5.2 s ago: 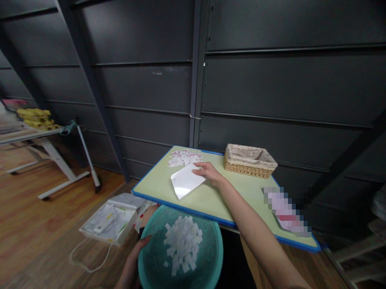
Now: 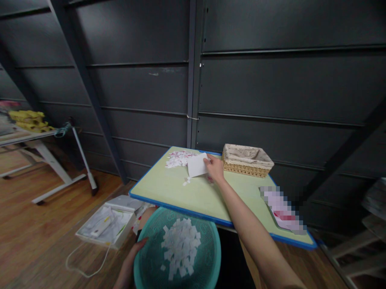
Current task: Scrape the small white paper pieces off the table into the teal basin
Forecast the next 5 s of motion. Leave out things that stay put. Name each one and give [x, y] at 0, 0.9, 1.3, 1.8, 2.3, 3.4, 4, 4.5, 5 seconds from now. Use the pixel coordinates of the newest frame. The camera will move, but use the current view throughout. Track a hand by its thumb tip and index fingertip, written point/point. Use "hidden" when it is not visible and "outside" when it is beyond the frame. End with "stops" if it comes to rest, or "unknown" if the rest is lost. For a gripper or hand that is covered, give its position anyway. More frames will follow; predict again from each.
white scraper card: [197, 165] [195, 169] [196, 170] [194, 170] hidden [188, 179] [184, 184] [202, 162] [191, 174]

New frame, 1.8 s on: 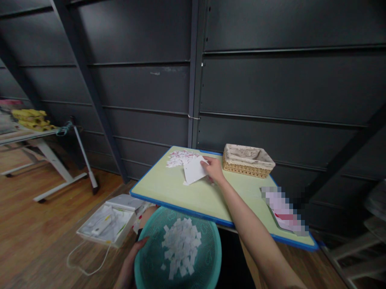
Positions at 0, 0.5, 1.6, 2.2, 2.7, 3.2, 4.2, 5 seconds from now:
white scraper card: [195, 169] hidden [189, 178] [184, 183] [203, 162] [192, 173] [196, 165] [201, 156]

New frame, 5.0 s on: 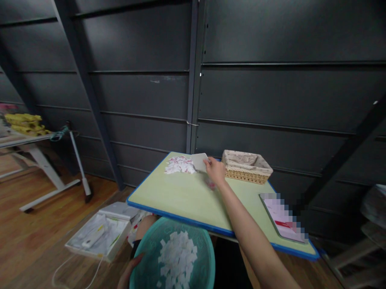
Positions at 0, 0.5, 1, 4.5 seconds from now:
white scraper card: [200, 162] [198, 164] [197, 166] [189, 176]
right hand: [206, 161]/[206, 160] [204, 165]/[204, 163] [204, 164]/[205, 162] [196, 169]/[195, 171]

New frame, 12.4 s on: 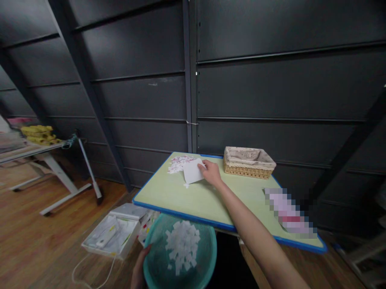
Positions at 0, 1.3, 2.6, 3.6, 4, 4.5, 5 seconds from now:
white scraper card: [193, 171] [193, 179] [201, 160] [201, 161] [199, 162] [198, 163] [196, 165]
right hand: [200, 164]/[199, 163] [198, 170]/[199, 173] [205, 161]/[207, 157] [207, 163]/[208, 158] [206, 164]/[206, 158] [206, 163]/[206, 157] [204, 164]/[203, 159]

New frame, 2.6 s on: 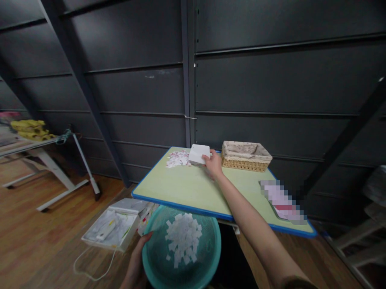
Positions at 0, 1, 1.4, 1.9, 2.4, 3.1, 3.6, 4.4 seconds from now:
white scraper card: [199, 154] [200, 156] [197, 156] [196, 157] [194, 159] [190, 168] [185, 175] [201, 155]
right hand: [203, 155]/[205, 152] [206, 158]/[206, 153] [204, 158]/[205, 152] [204, 158]/[205, 152] [202, 159]/[202, 153] [196, 165]/[195, 163] [190, 170]/[189, 166] [208, 155]/[209, 151]

